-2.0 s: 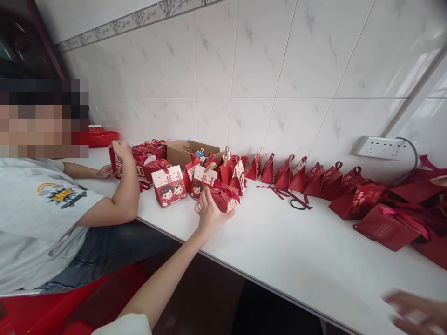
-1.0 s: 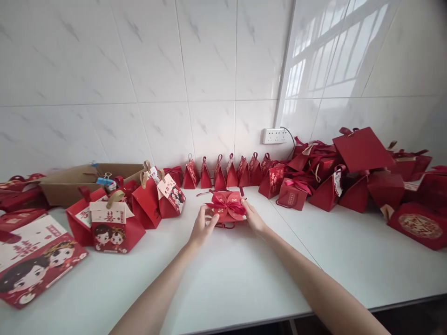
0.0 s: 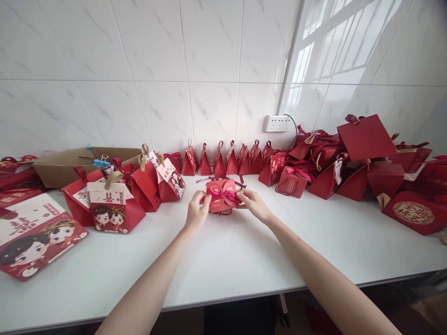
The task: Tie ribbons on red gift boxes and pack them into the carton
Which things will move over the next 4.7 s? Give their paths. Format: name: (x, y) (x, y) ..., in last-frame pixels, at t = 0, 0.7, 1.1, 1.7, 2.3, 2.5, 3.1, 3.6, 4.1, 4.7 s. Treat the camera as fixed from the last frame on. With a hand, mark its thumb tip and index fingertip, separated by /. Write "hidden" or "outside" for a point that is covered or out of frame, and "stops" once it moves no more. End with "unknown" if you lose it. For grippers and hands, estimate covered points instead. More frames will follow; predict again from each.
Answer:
red gift box with satin ribbon: (223, 196) (224, 195) (220, 204) (220, 205) (223, 216) (226, 213) (222, 206) (222, 206) (230, 221) (229, 220)
left hand: (210, 195)/(207, 203) (208, 191)/(208, 197) (191, 187)/(193, 192) (153, 184)/(155, 188) (150, 181)/(153, 187) (150, 180)/(153, 188) (196, 184)/(196, 182) (206, 193)/(203, 199) (220, 211)/(209, 207) (216, 221)/(204, 223)
right hand: (236, 191)/(236, 199) (244, 183)/(238, 189) (256, 178)/(256, 185) (284, 175)/(290, 182) (293, 172)/(298, 180) (296, 170)/(301, 177) (261, 181)/(256, 196) (238, 192)/(238, 201) (237, 189)/(235, 197) (238, 193)/(238, 196)

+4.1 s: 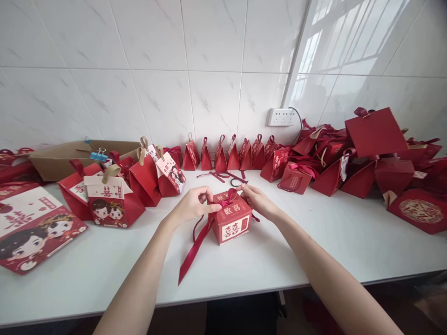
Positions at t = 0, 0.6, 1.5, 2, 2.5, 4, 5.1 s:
red gift box with satin ribbon: (231, 217) (230, 216) (232, 218) (229, 220) (228, 214) (235, 227) (229, 223)
left hand: (221, 207)/(210, 203) (217, 217)/(204, 219) (213, 210)/(207, 210) (208, 217)/(208, 218) (206, 209)/(197, 214) (232, 128)/(220, 135) unknown
right hand: (239, 184)/(237, 193) (240, 188)/(240, 192) (246, 196)/(257, 207) unknown

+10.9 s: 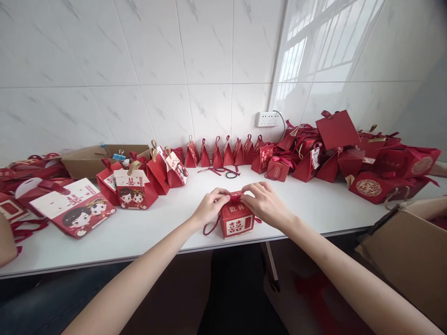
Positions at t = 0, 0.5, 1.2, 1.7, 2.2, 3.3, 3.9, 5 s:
left hand: (230, 196)/(233, 205) (223, 205)/(223, 208) (227, 202)/(223, 210) (225, 199)/(223, 208) (217, 196)/(214, 199) (221, 196)/(220, 207) (223, 199)/(216, 209) (222, 203)/(213, 213)
right hand: (245, 198)/(241, 199) (249, 196)/(243, 198) (242, 203)/(244, 203) (240, 203)/(243, 204) (233, 198)/(243, 204) (242, 201)/(248, 204) (237, 200)/(251, 208) (248, 203)/(255, 210)

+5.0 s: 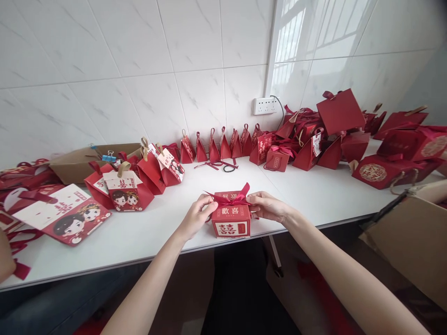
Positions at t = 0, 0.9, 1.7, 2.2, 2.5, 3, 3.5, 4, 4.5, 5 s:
red gift box with satin ribbon: (231, 216) (231, 217) (232, 218) (228, 218) (228, 217) (227, 220) (228, 220) (229, 220) (228, 224) (224, 222)
left hand: (219, 202)/(210, 213) (221, 189)/(219, 193) (219, 202)/(214, 211) (216, 208)/(225, 201) (213, 207)/(228, 200) (214, 207)/(228, 198) (215, 208)/(232, 203) (216, 209)/(232, 204) (215, 211)/(229, 210) (217, 206)/(231, 207)
right hand: (246, 199)/(254, 205) (235, 184)/(237, 192) (217, 198)/(226, 204) (219, 193)/(223, 198) (232, 188)/(236, 193) (225, 190)/(228, 191) (217, 183)/(223, 190) (221, 194)/(225, 200) (141, 218)/(108, 193) (213, 187)/(210, 192)

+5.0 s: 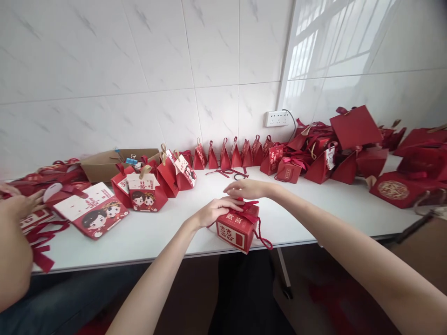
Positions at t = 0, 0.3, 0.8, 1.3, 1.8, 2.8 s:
left hand: (230, 211)/(243, 213) (241, 214)/(246, 200) (231, 233)/(219, 206) (227, 205)/(213, 222) (224, 209)/(217, 225) (203, 246)/(207, 249)
right hand: (227, 192)/(223, 197) (241, 193)/(241, 204) (262, 206)/(256, 219) (246, 190)/(261, 208) (251, 202)/(260, 216) (260, 242)/(251, 196)

